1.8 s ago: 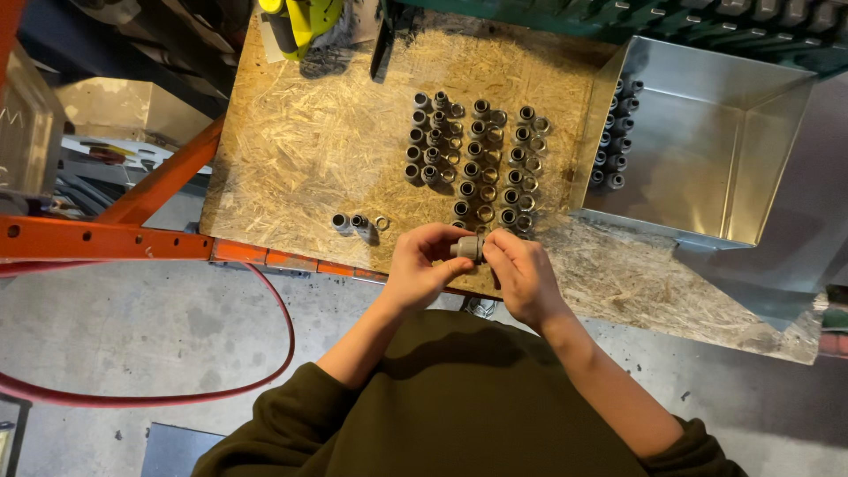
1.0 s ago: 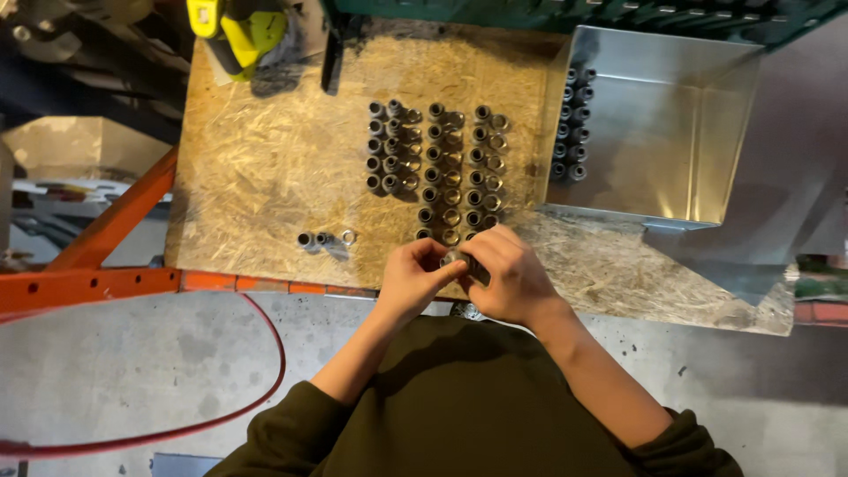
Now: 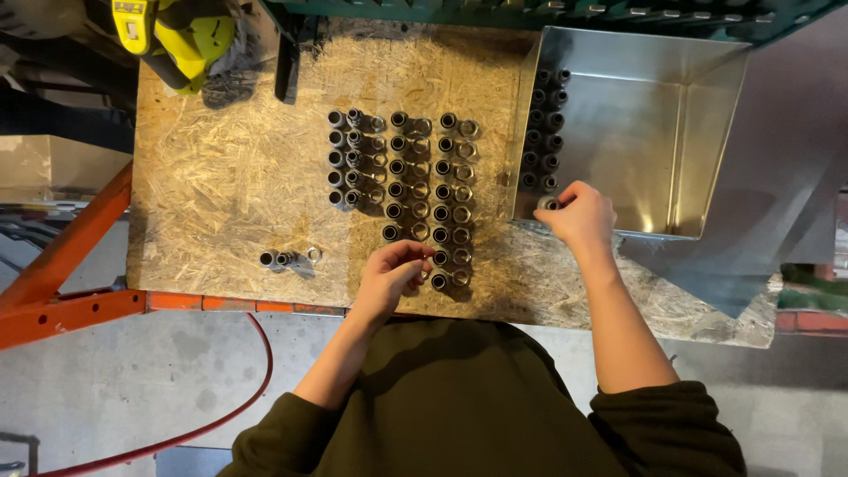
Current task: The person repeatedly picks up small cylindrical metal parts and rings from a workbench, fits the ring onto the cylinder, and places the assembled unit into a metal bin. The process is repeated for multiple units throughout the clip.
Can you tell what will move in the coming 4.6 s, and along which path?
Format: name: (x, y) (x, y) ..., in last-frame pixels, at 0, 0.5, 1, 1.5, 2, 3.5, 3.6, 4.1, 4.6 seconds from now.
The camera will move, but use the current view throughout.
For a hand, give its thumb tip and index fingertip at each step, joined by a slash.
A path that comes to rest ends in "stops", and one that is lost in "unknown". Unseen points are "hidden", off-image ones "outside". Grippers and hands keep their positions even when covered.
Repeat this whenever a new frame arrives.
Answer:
gray cylindrical cap: (268, 260) (268, 260) (268, 260) (279, 263) (271, 268) (360, 263) (362, 270) (356, 281) (353, 273)
threaded cylindrical fitting body: (285, 258) (285, 258) (285, 258) (285, 258) (301, 262) (359, 272) (358, 280) (357, 289) (361, 274)
left hand: (422, 264)/(433, 254) (417, 261)/(427, 252) (384, 263)/(395, 257) (288, 274)/(281, 242) (291, 273)/(282, 252) (367, 258)/(363, 240) (371, 256)/(370, 251) (367, 247)/(364, 268) (368, 279)/(353, 260)
right hand: (540, 211)/(560, 201) (536, 213)/(560, 203) (570, 211)/(587, 205) (393, 276)/(379, 260) (324, 272)/(308, 244) (370, 276)/(375, 252) (372, 279)/(371, 254) (372, 282)/(361, 273) (372, 265)/(365, 258)

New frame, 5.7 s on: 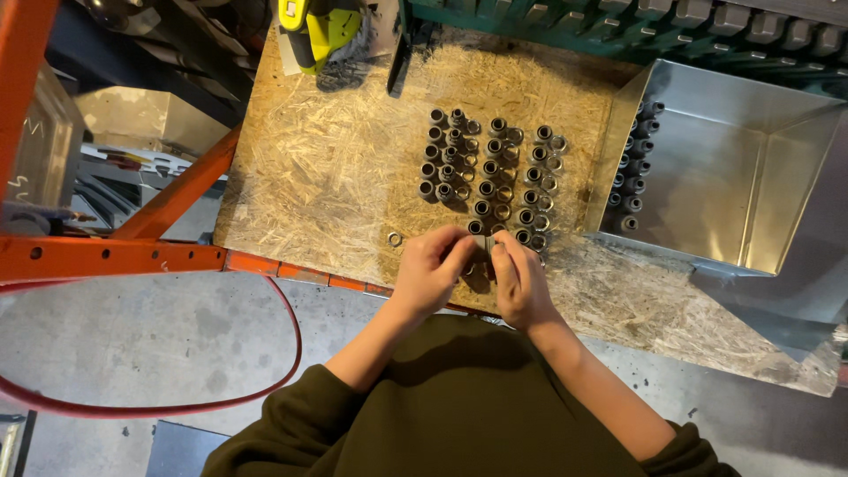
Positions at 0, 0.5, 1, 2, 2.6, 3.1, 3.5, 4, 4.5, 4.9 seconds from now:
gray cylindrical cap: (478, 246) (476, 252) (476, 252) (476, 258) (476, 257) (471, 257) (467, 257) (461, 258) (380, 235) (370, 245)
threaded cylindrical fitting body: (490, 246) (491, 252) (489, 253) (486, 257) (485, 256) (483, 257) (481, 258) (433, 242) (388, 228) (380, 239)
left hand: (470, 234)/(475, 246) (481, 259)/(485, 238) (488, 266)/(481, 235) (473, 265)/(481, 259) (469, 268)/(478, 265) (473, 271)/(478, 254) (472, 262)/(468, 248) (446, 271)/(460, 252) (379, 238)/(380, 226) (368, 250)/(370, 237)
right hand: (503, 244)/(488, 246) (503, 245)/(490, 241) (502, 245)/(491, 240) (495, 252)/(482, 251) (488, 254)/(479, 251) (490, 249)/(478, 270) (485, 251)/(478, 251) (477, 240)/(468, 274) (413, 246)/(407, 238) (408, 241)/(411, 239)

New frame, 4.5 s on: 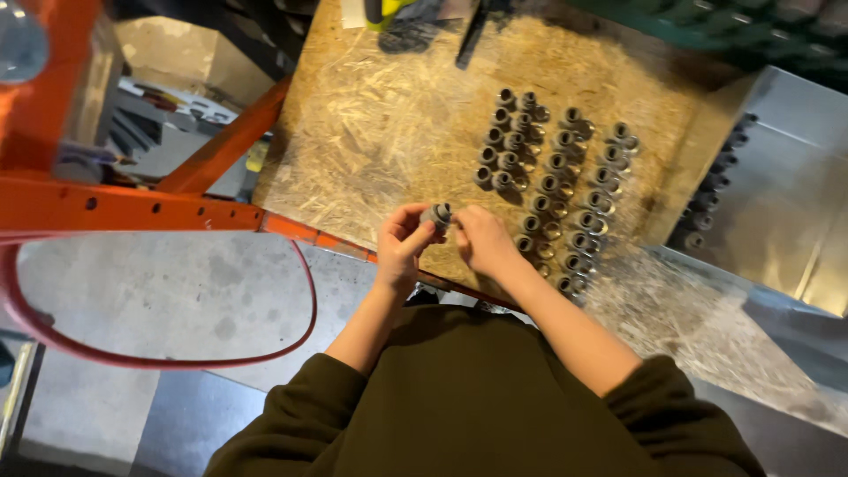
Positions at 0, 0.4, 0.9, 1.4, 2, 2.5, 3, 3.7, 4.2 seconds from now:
gray cylindrical cap: (433, 219) (420, 226) (419, 220) (472, 230) (516, 253) (520, 260) (513, 263) stops
threaded cylindrical fitting body: (443, 212) (431, 222) (429, 216) (484, 229) (527, 254) (536, 260) (527, 264) (529, 256) (529, 257)
metal ring: (451, 224) (447, 221) (443, 218) (493, 230) (544, 258) (557, 269) (548, 273) (546, 264) (545, 264)
left hand: (433, 222)/(433, 209) (418, 232)/(419, 218) (416, 226)/(418, 212) (470, 234)/(471, 222) (513, 244)/(517, 252) (521, 246)/(524, 254) (517, 243)/(519, 258) (523, 269)/(519, 245) (522, 267)/(519, 246)
right hand: (459, 232)/(453, 221) (449, 223)/(453, 222) (449, 225)/(455, 222) (495, 234)/(497, 215) (543, 256)/(547, 247) (544, 277)/(556, 251) (544, 275)/(543, 269) (542, 251)/(546, 281) (553, 257)/(551, 281)

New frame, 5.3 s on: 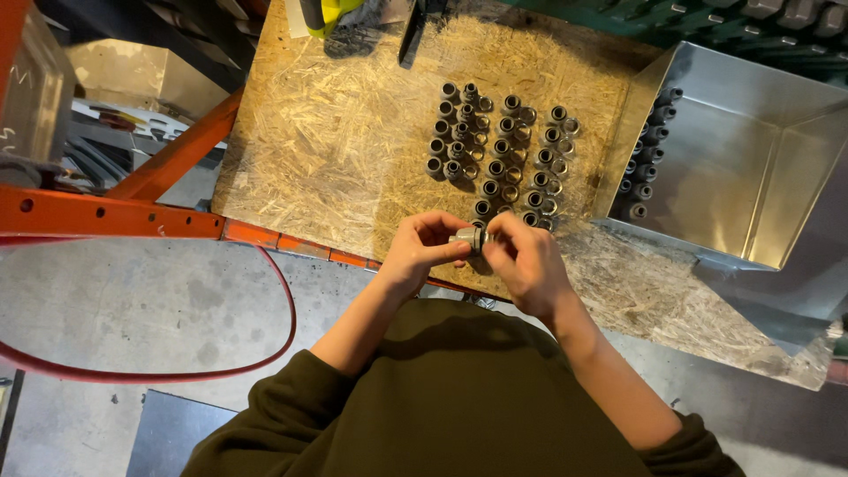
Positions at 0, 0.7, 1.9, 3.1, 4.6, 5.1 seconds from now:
gray cylindrical cap: (464, 238) (466, 239) (471, 238) (516, 235) (690, 100) (690, 100)
threaded cylindrical fitting body: (478, 238) (481, 239) (485, 238) hidden (696, 98) (696, 98)
gray cylindrical cap: (433, 166) (433, 166) (433, 166) (433, 166) (433, 166) (421, 189)
left hand: (473, 246)/(471, 229) (473, 246)/(471, 228) (477, 249)/(473, 230) (524, 244)/(508, 240) (428, 199)/(426, 177) (427, 205)/(416, 186)
right hand: (483, 237)/(490, 259) (485, 245)/(492, 240) (492, 234)/(494, 251) (519, 251)/(519, 230) (681, 163)/(704, 147) (477, 199)/(469, 176)

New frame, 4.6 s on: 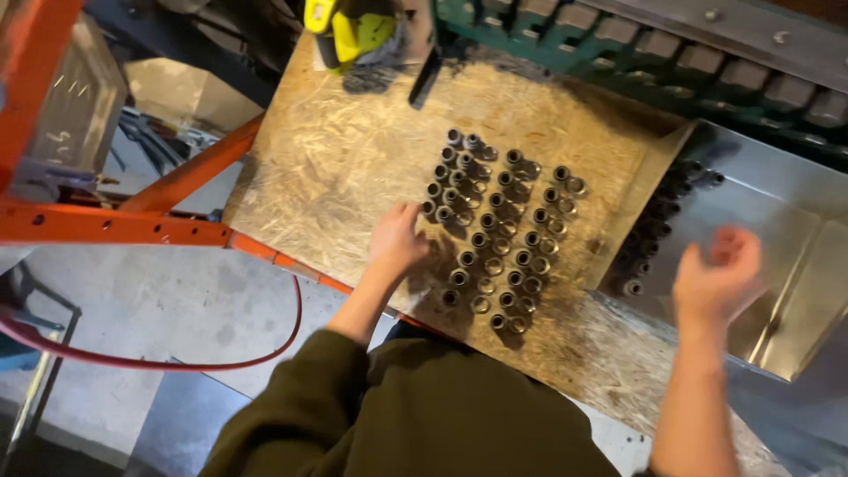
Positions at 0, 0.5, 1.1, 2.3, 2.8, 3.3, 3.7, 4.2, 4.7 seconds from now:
gray cylindrical cap: (428, 209) (412, 228) (397, 261) (435, 299) (425, 307) (419, 311) (414, 314) (429, 310) (435, 309)
threaded cylindrical fitting body: (445, 215) (445, 215) (446, 226) (453, 308) (449, 311) (450, 309) (436, 315) (454, 305) (461, 304)
left hand: (421, 237)/(422, 215) (421, 242)/(413, 222) (411, 274)/(406, 253) (444, 310)/(447, 278) (438, 310)/(440, 279) (431, 318)/(434, 291) (430, 315)/(437, 289) (426, 304)/(438, 281) (438, 317)/(443, 292)
right hand: (689, 241)/(715, 229) (467, 246)/(460, 223) (453, 239)/(453, 218) (438, 314)/(460, 292) (428, 318)/(452, 289) (430, 317)/(452, 288) (445, 308)/(442, 289) (466, 299)/(462, 287) (474, 300)/(470, 285)

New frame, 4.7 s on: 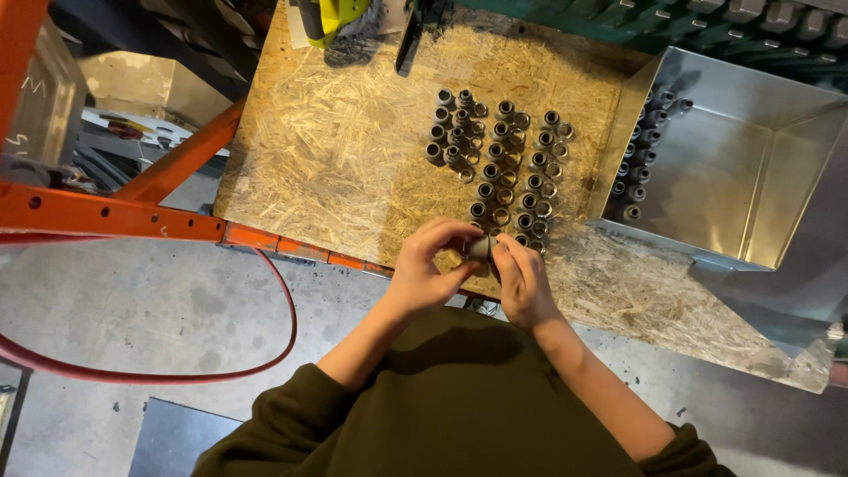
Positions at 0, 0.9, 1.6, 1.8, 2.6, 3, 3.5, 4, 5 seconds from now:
gray cylindrical cap: (477, 248) (482, 247) (479, 248) (481, 248) (479, 245) (463, 240) (421, 243) (407, 239) (430, 245)
threaded cylindrical fitting body: (493, 248) (497, 247) (492, 250) (494, 250) (493, 247) (481, 241) (436, 239) (421, 235) (439, 241)
metal ring: (465, 174) (465, 174) (465, 174) (465, 174) (465, 174) (465, 174) hidden hidden (434, 242)
left hand: (481, 256)/(480, 233) (492, 261)/(493, 236) (489, 259)/(487, 236) (490, 262)/(500, 236) (489, 263)/(488, 232) (472, 252)/(472, 234) (422, 242)/(424, 235) (409, 238)/(411, 231) (431, 229)/(439, 237)
right hand: (502, 244)/(491, 235) (504, 241)/(486, 254) (502, 242)/(485, 249) (503, 242)/(484, 247) (504, 241)/(488, 234) (488, 234)/(471, 255) (455, 187)/(460, 190) (467, 189)/(471, 198) (440, 251)/(428, 233)

